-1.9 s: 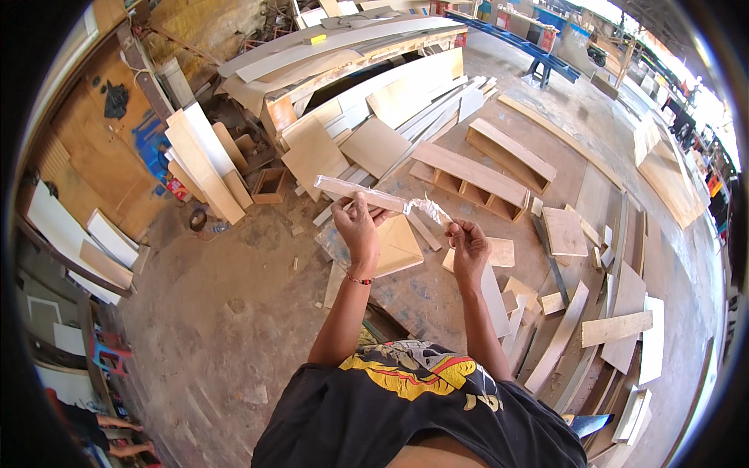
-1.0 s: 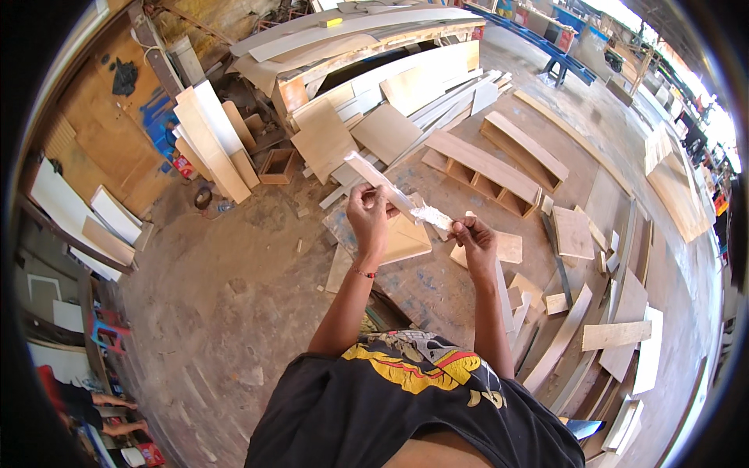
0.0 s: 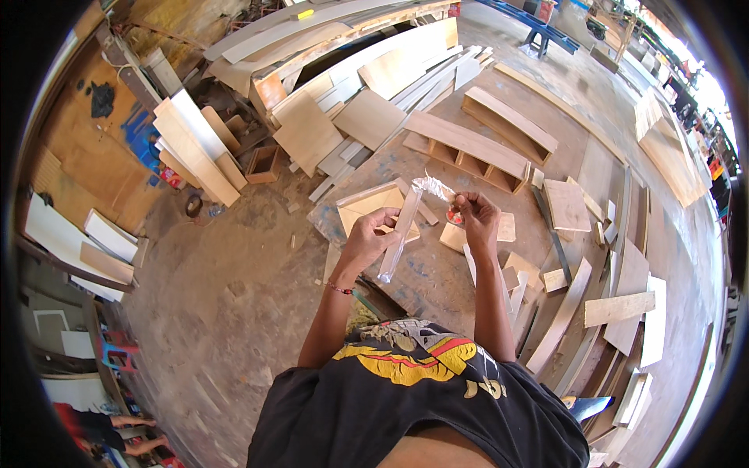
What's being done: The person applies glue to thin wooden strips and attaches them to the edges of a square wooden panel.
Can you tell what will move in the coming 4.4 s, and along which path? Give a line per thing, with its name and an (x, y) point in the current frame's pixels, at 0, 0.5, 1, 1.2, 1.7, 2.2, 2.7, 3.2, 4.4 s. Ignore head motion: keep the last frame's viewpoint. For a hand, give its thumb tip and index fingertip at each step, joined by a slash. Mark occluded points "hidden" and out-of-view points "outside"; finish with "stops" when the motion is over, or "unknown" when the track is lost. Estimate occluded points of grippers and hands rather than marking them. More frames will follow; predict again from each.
thin wooden strip: (400, 234) (400, 228) (396, 230) (398, 231) (396, 227) (393, 213) (391, 211) (394, 214) (402, 218)
glue spreader stick: (440, 191) (433, 196) (445, 191) (438, 195) (437, 198) (428, 212) (424, 220) (435, 201) (434, 204)
left hand: (399, 233)/(401, 214) (396, 226)/(401, 209) (394, 226)/(399, 210) (394, 228)/(400, 211) (394, 224)/(399, 207) (388, 208)/(393, 192) (386, 204)/(390, 189) (391, 209)/(396, 192) (396, 211)/(401, 197)
right hand: (458, 197)/(456, 198) (453, 201)/(449, 203) (460, 201)/(459, 199) (455, 203)/(457, 200) (457, 207)/(457, 201) (447, 219)/(448, 211) (446, 224)/(445, 217) (454, 206)/(450, 203) (456, 205)/(452, 202)

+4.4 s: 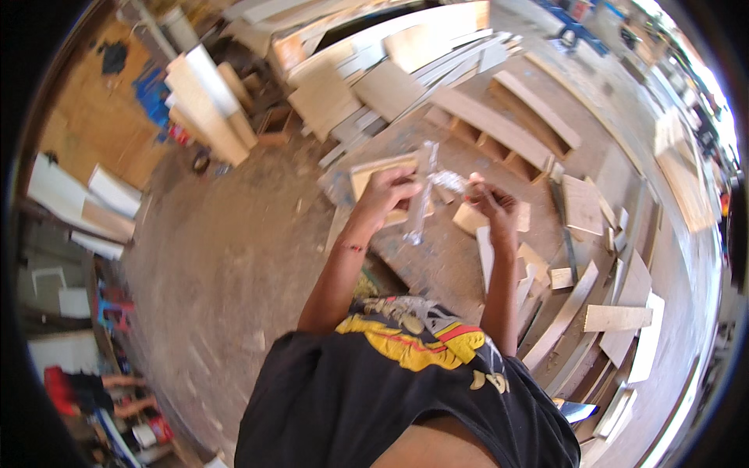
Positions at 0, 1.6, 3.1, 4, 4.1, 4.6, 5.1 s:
thin wooden strip: (421, 193) (345, 208) (355, 203) stops
glue spreader stick: (454, 184) (473, 190) stops
left hand: (417, 185)/(422, 171) (341, 204)/(338, 202) (355, 200)/(351, 198) (354, 200)/(350, 201) (353, 203)/(350, 205) (358, 211)/(356, 210) (358, 210)/(356, 210)
right hand: (478, 187)/(473, 184) (460, 184)/(472, 177) (435, 192)/(439, 207) (433, 193)/(438, 206) (433, 193)/(438, 206) (430, 196)/(431, 195) (431, 195)/(432, 195)

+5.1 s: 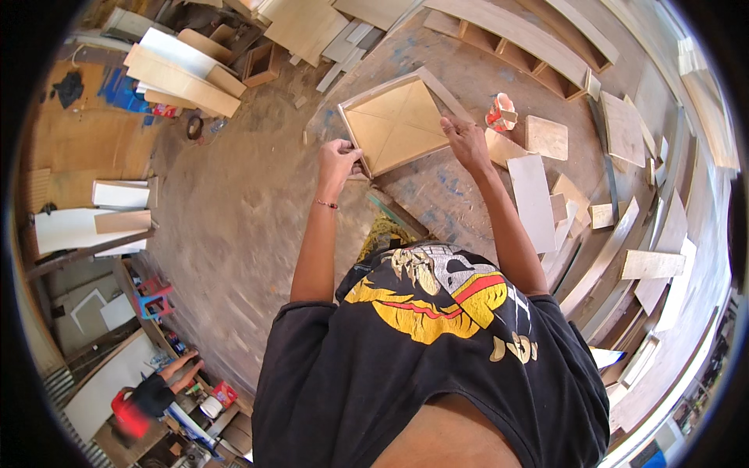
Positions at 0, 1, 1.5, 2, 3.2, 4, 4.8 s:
left hand: (359, 149)/(357, 148) (334, 112)/(335, 109) (335, 112)/(336, 110) (335, 113)/(336, 111) (358, 171)/(362, 172) (358, 157)/(361, 157) (358, 155)/(361, 156)
right hand: (445, 119)/(446, 117) (423, 94)/(424, 78) (423, 94)/(421, 77) (422, 95)/(421, 77) (437, 117)/(436, 112) (446, 153)/(442, 120) (443, 152)/(441, 118)

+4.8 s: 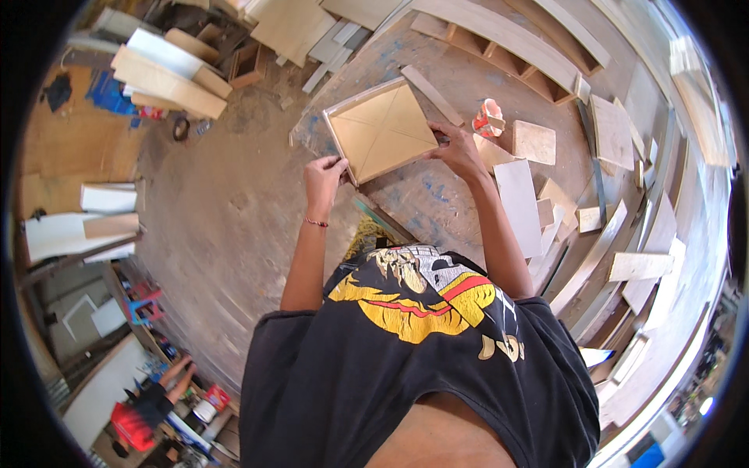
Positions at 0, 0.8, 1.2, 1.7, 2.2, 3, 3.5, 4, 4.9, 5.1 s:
thin wooden strip: (339, 149) (339, 147) (338, 140) (335, 106) (334, 104) (347, 91) stops
left hand: (344, 160)/(347, 161) (365, 182)/(333, 154) (358, 175)/(325, 148) (318, 142)/(301, 108) (336, 154)/(325, 148) (327, 138)/(324, 126) (315, 115)/(309, 106) (317, 117)/(312, 108) (324, 140)/(320, 135) (330, 141)/(327, 136)
right hand: (429, 157)/(429, 123) (429, 155)/(430, 120) (423, 166)/(429, 125) (391, 199)/(399, 153) (429, 102)/(423, 88) (411, 126)/(415, 123) (414, 98)/(412, 90) (392, 85)/(388, 68) (413, 122)/(414, 110) (412, 122)/(413, 110)

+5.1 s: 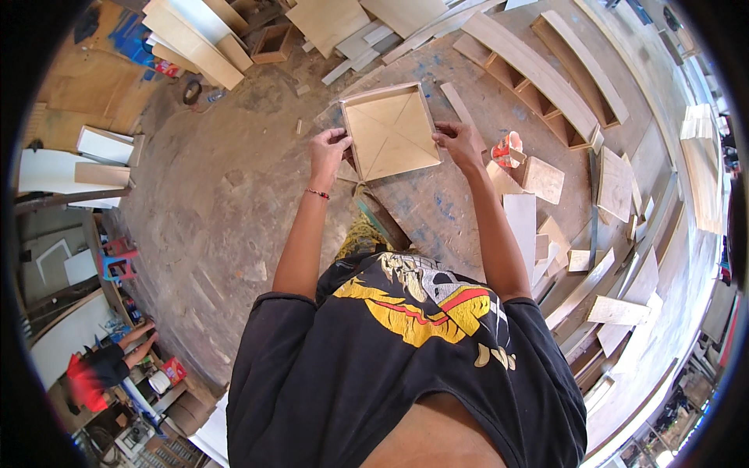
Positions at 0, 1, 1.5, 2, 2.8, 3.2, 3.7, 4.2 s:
left hand: (349, 137)/(347, 131) (404, 175)/(404, 153) (354, 168)/(342, 164) (362, 184)/(361, 178) (359, 187)/(360, 174) (361, 188)/(361, 175) (361, 190)/(361, 177) (369, 199)/(366, 188)
right hand: (432, 137)/(435, 125) (460, 143)/(462, 135) (450, 161)/(449, 154) (434, 173)/(433, 165) (435, 171)/(435, 160) (438, 171)/(439, 159) (458, 158)/(462, 146) (473, 134)/(474, 127)

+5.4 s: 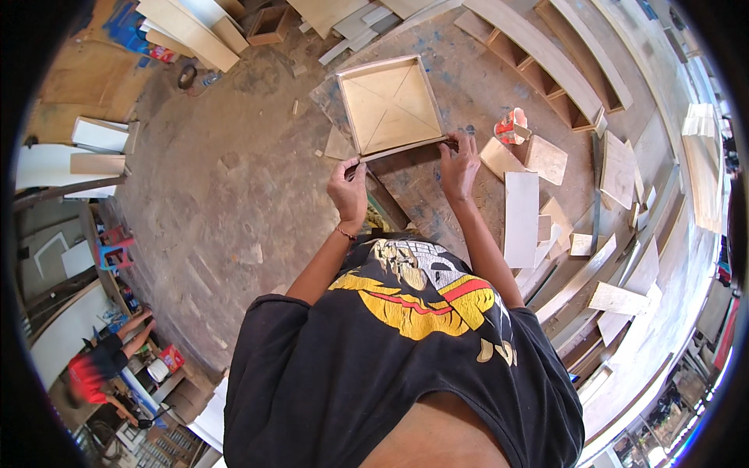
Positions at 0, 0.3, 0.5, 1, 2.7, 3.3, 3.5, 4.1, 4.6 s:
thin wooden strip: (404, 147) (403, 147) (403, 148) (400, 149) (399, 150) (402, 150) (405, 153) (408, 163) (414, 169)
left hand: (361, 164)/(357, 161) (359, 163)/(354, 159) (359, 165)/(355, 160) (359, 167)/(355, 165) (357, 174)/(354, 169) (359, 167)/(350, 163) (361, 158)/(359, 166) (375, 181)/(375, 177) (388, 188)/(386, 187)
right hand: (445, 146)/(450, 136) (444, 147)/(449, 134) (445, 146)/(448, 132) (447, 150)/(449, 135) (448, 153)/(449, 137) (445, 151)/(453, 134) (442, 152)/(453, 138) (524, 124)/(526, 120) (529, 119)/(527, 118)

